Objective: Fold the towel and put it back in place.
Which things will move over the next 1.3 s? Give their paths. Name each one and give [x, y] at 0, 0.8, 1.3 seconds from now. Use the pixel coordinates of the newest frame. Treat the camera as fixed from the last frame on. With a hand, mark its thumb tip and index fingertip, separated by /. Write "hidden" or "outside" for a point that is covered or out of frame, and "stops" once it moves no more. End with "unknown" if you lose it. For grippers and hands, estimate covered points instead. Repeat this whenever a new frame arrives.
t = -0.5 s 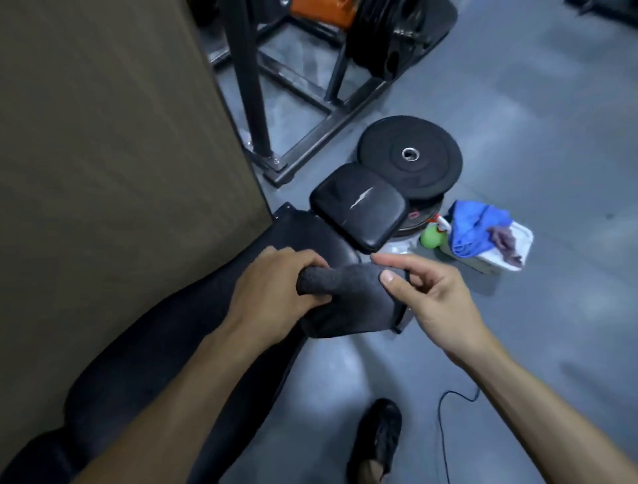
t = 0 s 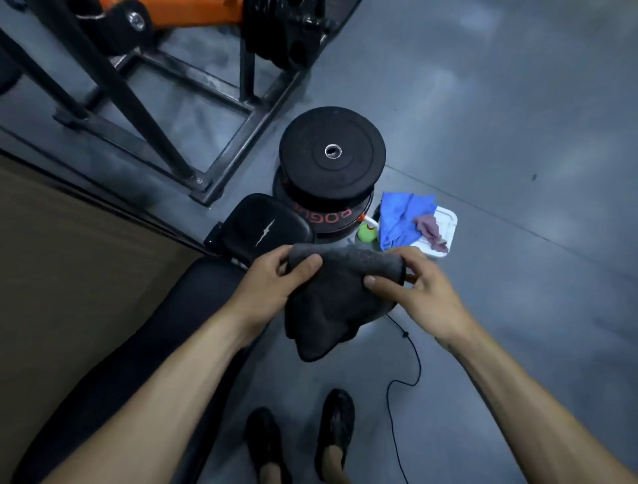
dark gray towel: [341, 293] [414, 233] [445, 222]
left hand: [320, 260]/[321, 254] [378, 223]/[381, 210] [400, 211]/[405, 203]
right hand: [367, 280]/[374, 268] [432, 233]/[436, 228] [462, 216]/[468, 210]

